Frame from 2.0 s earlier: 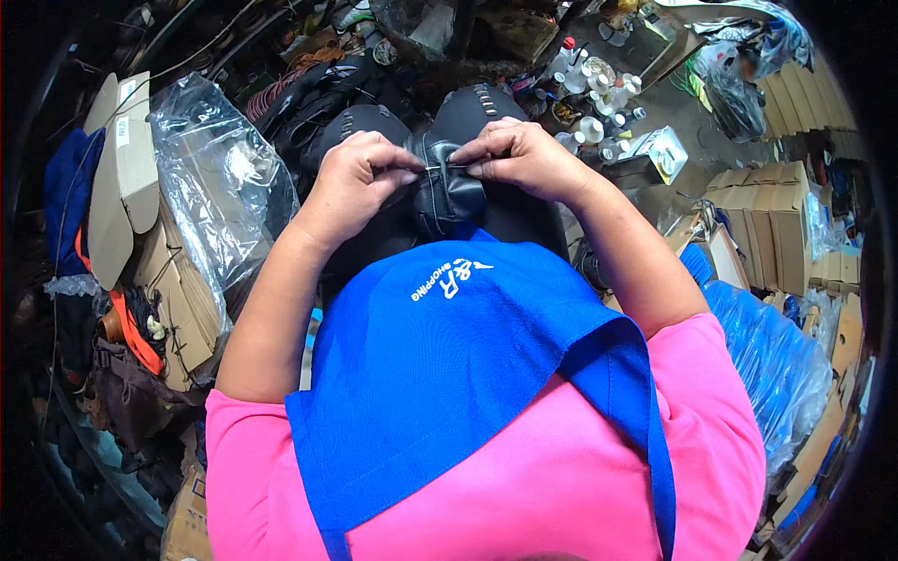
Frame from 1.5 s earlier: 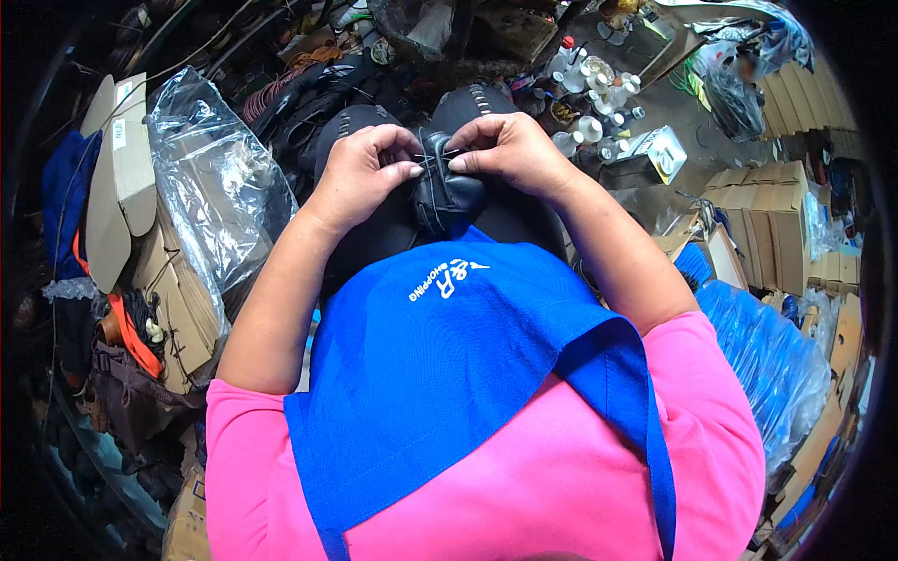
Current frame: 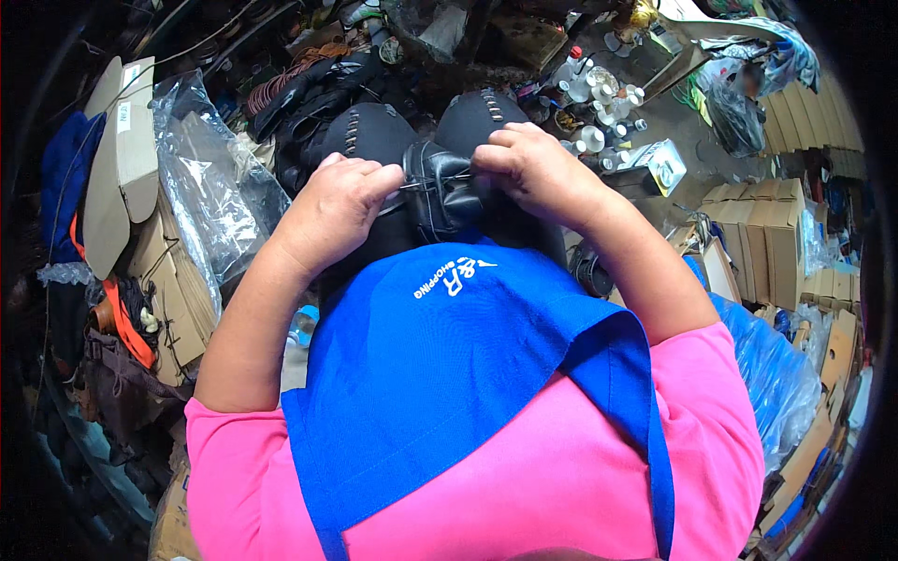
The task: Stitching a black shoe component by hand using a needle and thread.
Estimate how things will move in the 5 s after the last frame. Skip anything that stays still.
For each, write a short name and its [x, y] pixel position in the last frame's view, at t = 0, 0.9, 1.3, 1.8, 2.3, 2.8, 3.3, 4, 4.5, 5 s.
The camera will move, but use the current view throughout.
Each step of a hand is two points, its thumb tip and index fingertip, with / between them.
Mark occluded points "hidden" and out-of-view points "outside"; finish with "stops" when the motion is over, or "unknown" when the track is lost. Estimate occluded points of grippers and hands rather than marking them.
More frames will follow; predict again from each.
threaded metal sewing needle: [410, 187] [405, 188] [403, 189] [351, 128] hidden hidden hidden hidden hidden [438, 165]
threaded metal sewing needle: [464, 177] [452, 146] hidden hidden hidden [487, 160] [478, 160] [471, 162] [466, 160] [456, 161]
left hand: [382, 194]/[386, 191] [416, 179]/[424, 170] [365, 208]/[374, 201] [321, 115]/[341, 113] [332, 98]/[343, 123] [436, 148]/[451, 117] [441, 164]/[451, 137] [442, 167]/[457, 143] [402, 149]/[428, 123] [411, 168]/[424, 153]
right hand: [489, 180]/[485, 174] [492, 111]/[478, 132] [480, 116]/[468, 138] [550, 70]/[528, 86] [557, 89]/[551, 113] [514, 163]/[504, 151] [498, 164]/[492, 154] [482, 170]/[476, 163] [495, 170]/[475, 161] [489, 163]/[471, 158]

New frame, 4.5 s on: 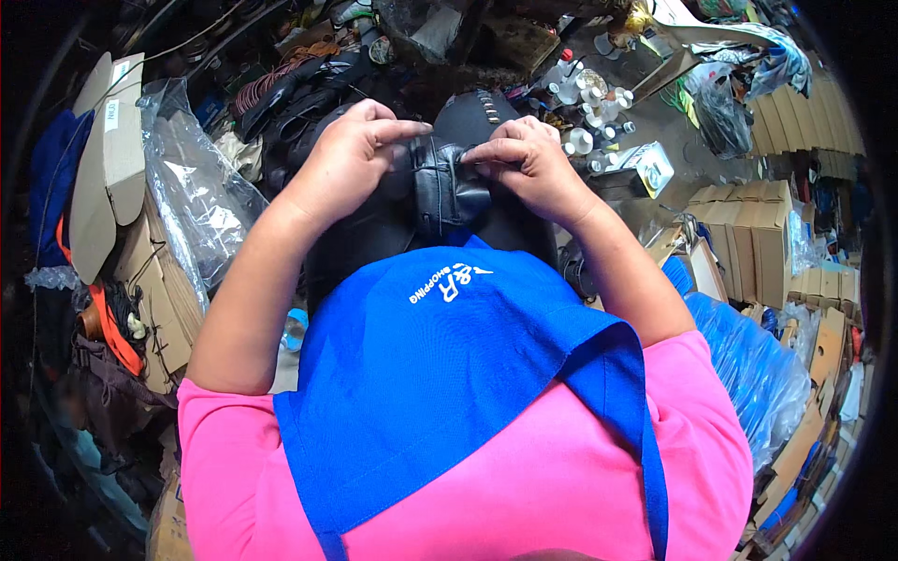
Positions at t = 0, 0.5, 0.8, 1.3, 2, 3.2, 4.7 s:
threaded metal sewing needle: [457, 163] [448, 164] [451, 160] [445, 157] hidden [372, 122] hidden
left hand: [393, 151]/[421, 125] [403, 170]/[417, 156] [403, 167]/[417, 153] [400, 171]/[421, 155] [426, 161]/[427, 149] [337, 96]/[352, 102] [427, 147]/[432, 130]
right hand: [487, 173]/[467, 164] [481, 166]/[463, 160] [479, 166]/[462, 161] [469, 170]/[455, 153] [444, 155]/[448, 149] [484, 86]/[473, 98] [473, 154]/[465, 146]

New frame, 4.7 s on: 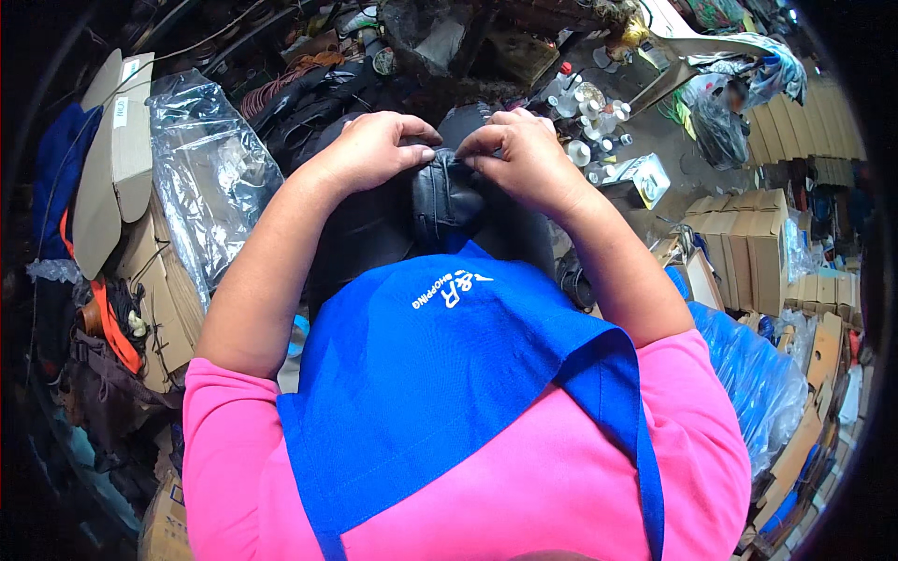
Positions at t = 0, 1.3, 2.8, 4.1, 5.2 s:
threaded metal sewing needle: hidden [456, 169] [445, 168] hidden [350, 173]
threaded metal sewing needle: hidden hidden [427, 172] hidden [497, 154]
left hand: [429, 156]/[434, 141] [430, 173]/[436, 151] [404, 174]/[421, 163] [427, 169]/[429, 155] [330, 182]/[331, 178]
right hand: [474, 164]/[466, 156] [467, 175]/[461, 165] [475, 173]/[457, 165] [449, 169]/[450, 161] [512, 157]/[515, 153]

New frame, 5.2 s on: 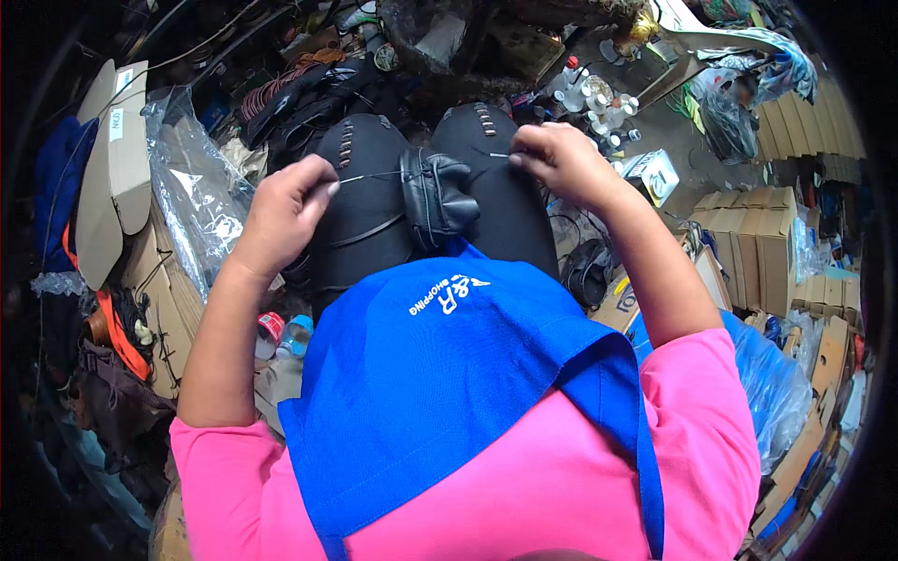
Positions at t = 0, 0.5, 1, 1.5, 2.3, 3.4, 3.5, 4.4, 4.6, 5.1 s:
black leather shoe component: [436, 198] [436, 198] [444, 217] [446, 219] [448, 223] [451, 223] [450, 222] [438, 224] stops
threaded metal sewing needle: [349, 180] hidden hidden hidden hidden hidden hidden [412, 201] [418, 198] [424, 202]
threaded metal sewing needle: [501, 156] [479, 164] [454, 174] [466, 183] [463, 188] [464, 196] [464, 194] [438, 194] stops
left hand: [329, 189]/[330, 185] [357, 135]/[364, 158] [416, 183]/[428, 158] [420, 184]/[431, 160] [431, 194]/[449, 165] [430, 200]/[458, 166] [433, 200]/[458, 167] [383, 209]/[398, 190] [393, 209]/[402, 194] [399, 209]/[413, 195]
right hand: [516, 158]/[519, 154] [506, 112]/[508, 132] [484, 183]/[470, 173] [487, 188]/[476, 178] [478, 193]/[467, 184] [474, 204]/[475, 193] [473, 202]/[474, 192] [483, 195]/[458, 189] stops

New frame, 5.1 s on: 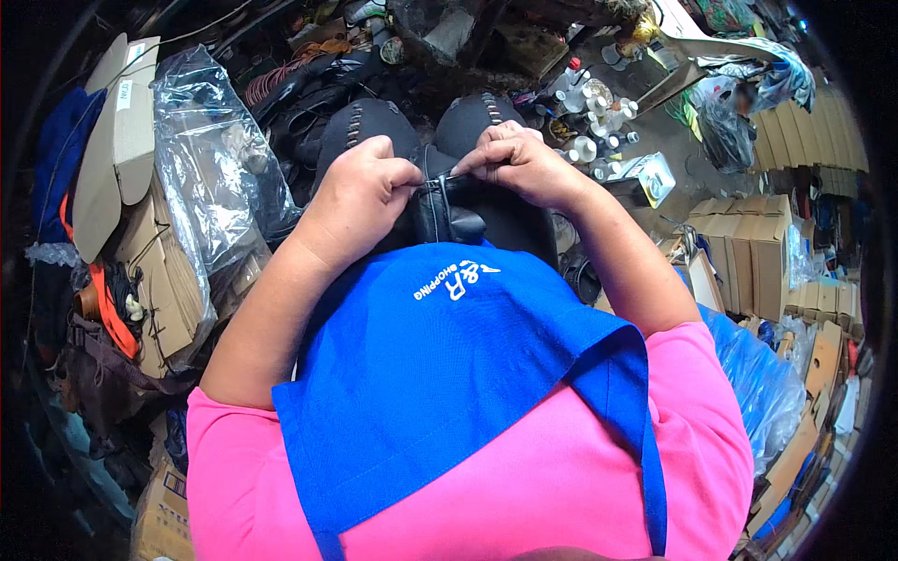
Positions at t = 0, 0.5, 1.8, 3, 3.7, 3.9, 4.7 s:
black leather shoe component: [445, 208] [446, 211] [447, 210] [445, 210] [443, 211] [433, 193] [433, 193]
threaded metal sewing needle: [428, 184] [433, 188] [431, 178] hidden hidden [479, 181] [490, 92]
threaded metal sewing needle: [446, 178] [446, 182] [453, 176] hidden hidden [392, 188] [367, 90]
left hand: [403, 190]/[418, 176] [409, 195]/[422, 186] [400, 191]/[417, 175] [413, 179]/[409, 172] [386, 192]/[394, 188] [356, 197]/[365, 193] [367, 98]/[375, 117]
right hand: [488, 181]/[463, 172] [481, 190]/[459, 182] [469, 191]/[458, 175] [448, 182]/[460, 173] [478, 183]/[459, 181] [518, 184]/[508, 183] [495, 96]/[493, 120]

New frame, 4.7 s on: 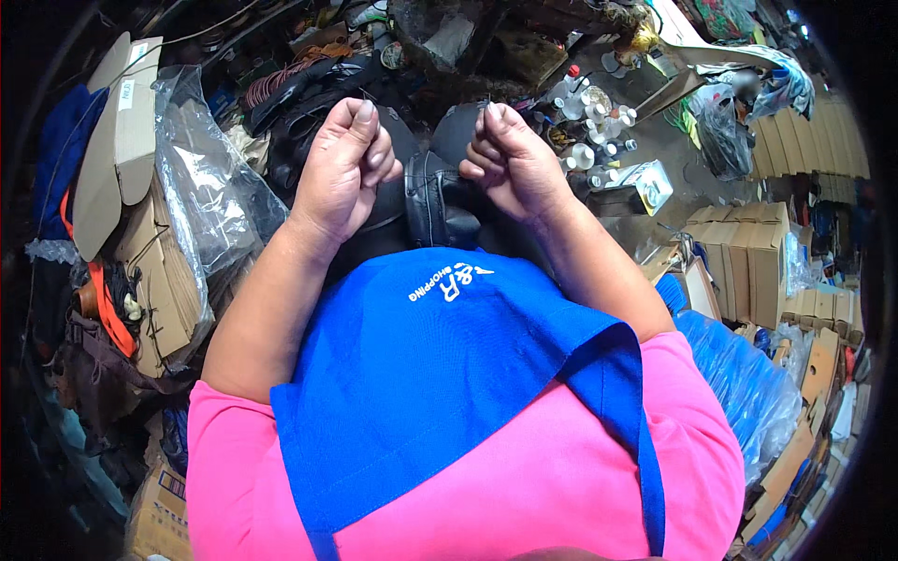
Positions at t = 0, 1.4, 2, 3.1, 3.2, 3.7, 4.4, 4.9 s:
threaded metal sewing needle: [488, 100] [439, 97] hidden [392, 201] stops
threaded metal sewing needle: [366, 97] [422, 146] [436, 178] [390, 126] [386, 122] [414, 158] [416, 146] hidden
left hand: [367, 104]/[374, 124] [417, 130]/[420, 115] [391, 177]/[408, 169] [391, 133]/[396, 125] [390, 133]/[395, 117] [389, 160]/[402, 147] [403, 148]/[403, 142] [400, 122]/[408, 101]
right hand: [493, 104]/[490, 128] [459, 106]/[473, 96] [461, 204]/[461, 193] [424, 156]/[419, 154] [422, 154]/[418, 155] [426, 165]/[426, 162] [432, 161]/[428, 163] [436, 156]/[435, 160]

